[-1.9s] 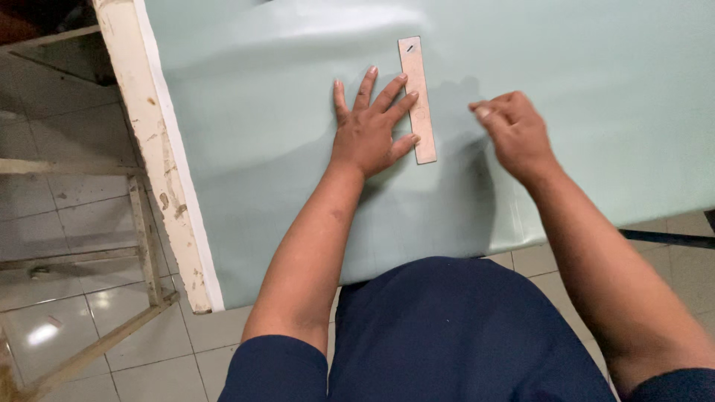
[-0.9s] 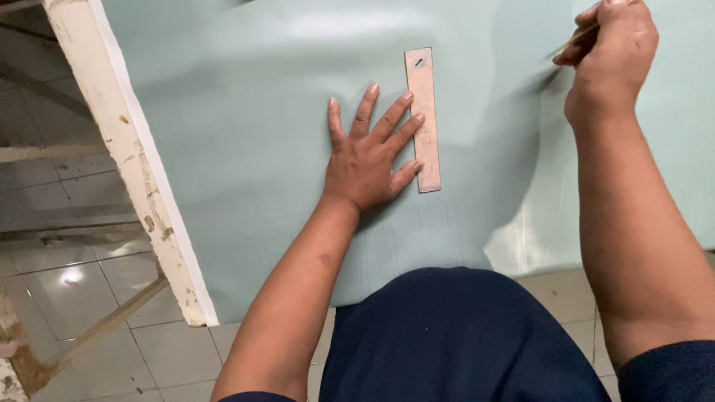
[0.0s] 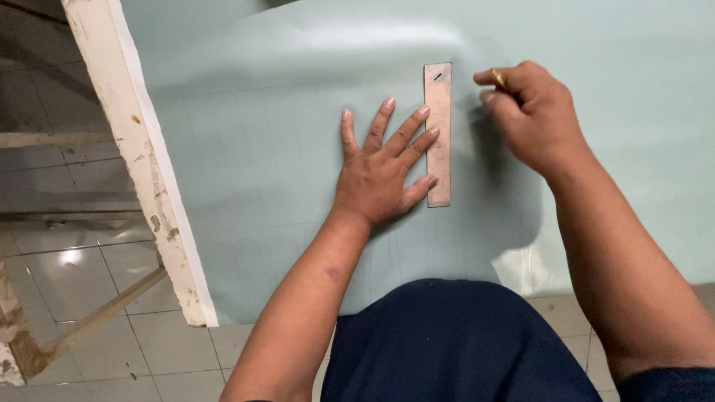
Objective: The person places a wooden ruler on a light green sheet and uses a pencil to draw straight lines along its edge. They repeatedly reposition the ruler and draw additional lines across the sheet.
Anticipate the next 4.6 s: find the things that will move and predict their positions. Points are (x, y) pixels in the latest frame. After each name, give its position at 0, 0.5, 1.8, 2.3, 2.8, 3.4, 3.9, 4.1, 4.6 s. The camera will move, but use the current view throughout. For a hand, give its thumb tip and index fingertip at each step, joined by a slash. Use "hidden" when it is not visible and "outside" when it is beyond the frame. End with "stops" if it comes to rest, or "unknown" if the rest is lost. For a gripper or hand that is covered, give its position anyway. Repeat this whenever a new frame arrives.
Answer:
thin gold pencil: (497, 80) (478, 200) (637, 84) (471, 47) (475, 51) (466, 189) (467, 204) (461, 204) (470, 96)
right hand: (487, 92)/(482, 80) (468, 206)/(467, 183) (637, 82)/(631, 79) (471, 46)/(462, 41) (470, 50)/(470, 47) (469, 194)/(467, 187) (468, 210)/(467, 204) (462, 213)/(458, 206) (464, 97)/(462, 90)

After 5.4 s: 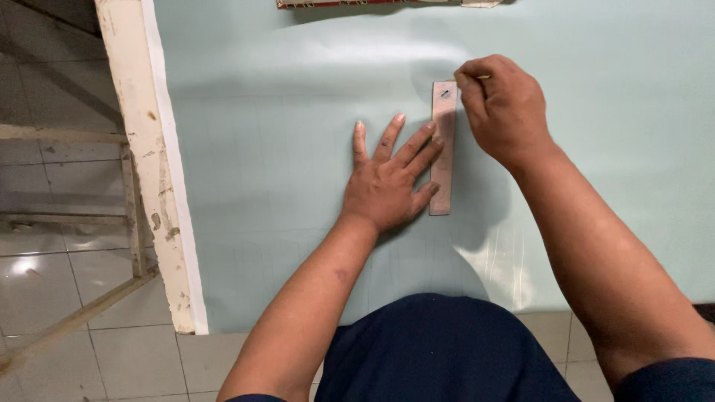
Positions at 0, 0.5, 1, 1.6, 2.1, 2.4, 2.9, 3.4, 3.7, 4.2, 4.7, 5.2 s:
flat wooden ruler: (442, 147) (455, 144) (462, 146) (461, 147) (462, 147) (461, 148) (461, 147) (461, 146) (460, 145) (461, 144) (511, 161) (518, 160)
thin gold pencil: (474, 77) (506, 182) (485, 194) (479, 196) (509, 161) (500, 80) (502, 79) (484, 201) (490, 223) (490, 219) (503, 158) (558, 189)
left hand: (432, 188)/(440, 141) (448, 192)/(453, 136) (453, 182)/(455, 137) (453, 186)/(454, 136) (450, 187)/(462, 144) (451, 185)/(459, 146) (451, 186)/(459, 145) (450, 185)/(460, 141) (450, 184)/(460, 141) (452, 184)/(461, 139) (430, 166)/(441, 109) (442, 171)/(438, 118)
right hand: (465, 77)/(468, 75) (489, 197)/(494, 166) (470, 211)/(473, 175) (462, 218)/(471, 178) (504, 164)/(496, 154) (499, 76)/(490, 75) (497, 75)/(498, 75) (486, 205)/(487, 201) (486, 226)/(485, 221) (483, 214)/(478, 212) (493, 178)/(503, 152) (527, 199)/(557, 176)

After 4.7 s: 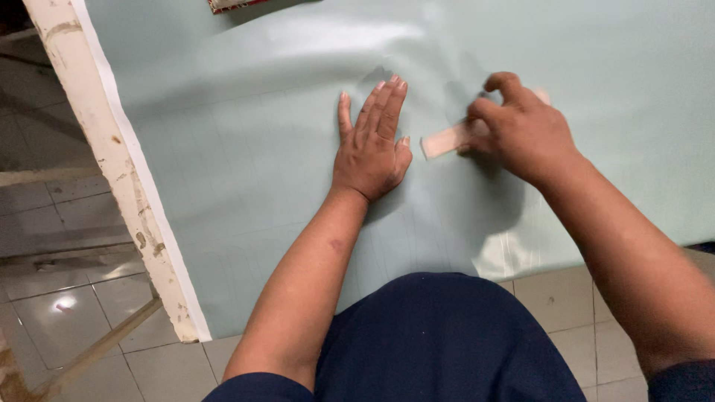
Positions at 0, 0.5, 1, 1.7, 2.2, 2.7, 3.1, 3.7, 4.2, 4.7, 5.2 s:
flat wooden ruler: (483, 125) (493, 123) (506, 115) (446, 111) stops
thin gold pencil: (474, 123) (538, 145) (543, 138) (478, 142) (480, 151) (480, 154) (477, 155) (493, 42) (462, 37) (471, 61) (485, 185)
left hand: (403, 143)/(400, 84) (416, 147)/(402, 94) (410, 141)/(394, 88) (435, 154)/(435, 99) (436, 161)/(438, 105) (439, 161)/(439, 107) (445, 165)/(438, 106) (443, 165)/(447, 118) stops
right hand: (467, 145)/(473, 117) (507, 161)/(536, 132) (511, 150)/(534, 152) (456, 150)/(468, 138) (456, 157)/(466, 144) (463, 190)/(461, 128) (462, 188)/(457, 127) (490, 40)/(481, 41) (459, 37)/(458, 35) (466, 63)/(470, 61) (487, 190)/(482, 185)

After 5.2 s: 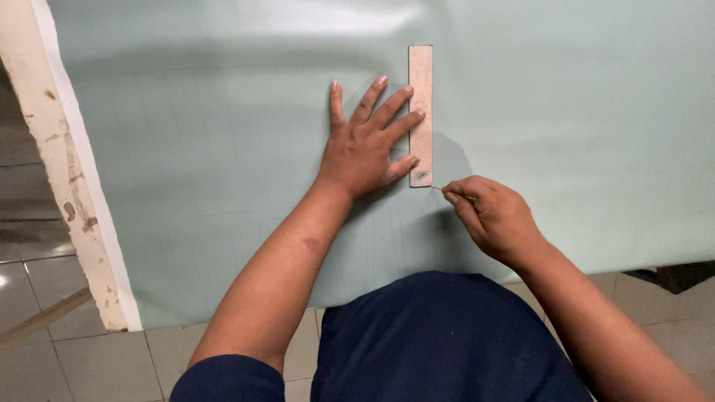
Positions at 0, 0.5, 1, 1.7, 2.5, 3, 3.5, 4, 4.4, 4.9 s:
flat wooden ruler: (421, 116) (419, 114) (440, 116) (440, 116) stops
thin gold pencil: (450, 192) (487, 172) (463, 168) (465, 170) (459, 174) (459, 174) (488, 161) (506, 78) (461, 47) (472, 47)
left hand: (415, 164)/(420, 120) (411, 164)/(417, 115) (430, 163)/(435, 109) (394, 129)/(426, 89) (422, 155)/(428, 117) (431, 165)/(434, 118) stops
right hand: (451, 198)/(448, 193) (483, 167)/(474, 172) (447, 189)/(454, 152) (447, 186)/(454, 157) (442, 191)/(449, 158) (444, 190)/(450, 158) (474, 165)/(469, 146) (508, 75)/(499, 74) (460, 45)/(452, 41) (466, 42)/(469, 44)

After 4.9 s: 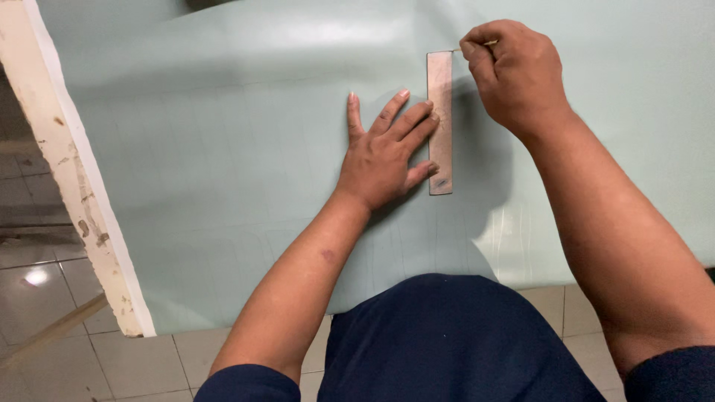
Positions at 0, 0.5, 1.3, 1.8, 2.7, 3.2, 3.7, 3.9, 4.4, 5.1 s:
flat wooden ruler: (440, 123) (441, 121) (444, 119) (442, 117) (441, 113) (476, 111) (496, 114) (495, 114) (416, 107) (416, 110)
thin gold pencil: (475, 46) (485, 74) (470, 191) (472, 194) (436, 175) (474, 145) (474, 136) (489, 129) (433, 145) (436, 139)
left hand: (433, 171)/(435, 121) (432, 167)/(436, 116) (436, 163)/(437, 115) (436, 160)/(436, 113) (412, 113)/(412, 66) (398, 152)/(395, 115) (392, 154)/(388, 120) (397, 152)/(386, 119) (414, 154)/(415, 92) (396, 129)/(415, 96)
right hand: (468, 41)/(471, 43) (479, 75)/(473, 63) (475, 198)/(469, 190) (474, 199)/(466, 193) (436, 175)/(422, 156) (470, 154)/(464, 126) (465, 148)/(475, 110) (456, 139)/(501, 119) (410, 162)/(421, 111) (425, 175)/(419, 115)

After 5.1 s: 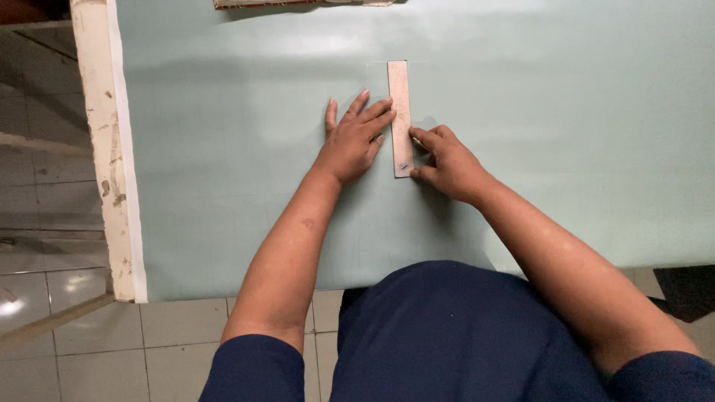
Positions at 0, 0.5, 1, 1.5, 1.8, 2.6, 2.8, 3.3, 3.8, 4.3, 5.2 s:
flat wooden ruler: (401, 118) (400, 119) (399, 119) (400, 120) (399, 121) (400, 121) (400, 121) (413, 110) (464, 127) (438, 122) (436, 122)
thin gold pencil: (418, 142) (416, 144) (416, 143) (445, 145) (425, 165) (418, 135) (435, 116) (435, 124) (485, 111) (460, 155) (455, 157)
left hand: (385, 134)/(401, 108) (381, 128)/(402, 108) (399, 162)/(401, 116) (398, 162)/(400, 117) (398, 162)/(400, 118) (398, 163)/(400, 119) (400, 163)/(400, 115) (400, 158)/(388, 93) (394, 145)/(391, 101) (415, 149)/(429, 120) (431, 166)/(435, 118)
right hand: (408, 172)/(404, 122) (406, 173)/(403, 124) (405, 170)/(403, 123) (438, 134)/(435, 137) (425, 158)/(424, 161) (411, 130)/(412, 128) (423, 112)/(421, 122) (417, 116)/(417, 115) (489, 121)/(485, 89) (451, 178)/(453, 143) (435, 180)/(446, 144)

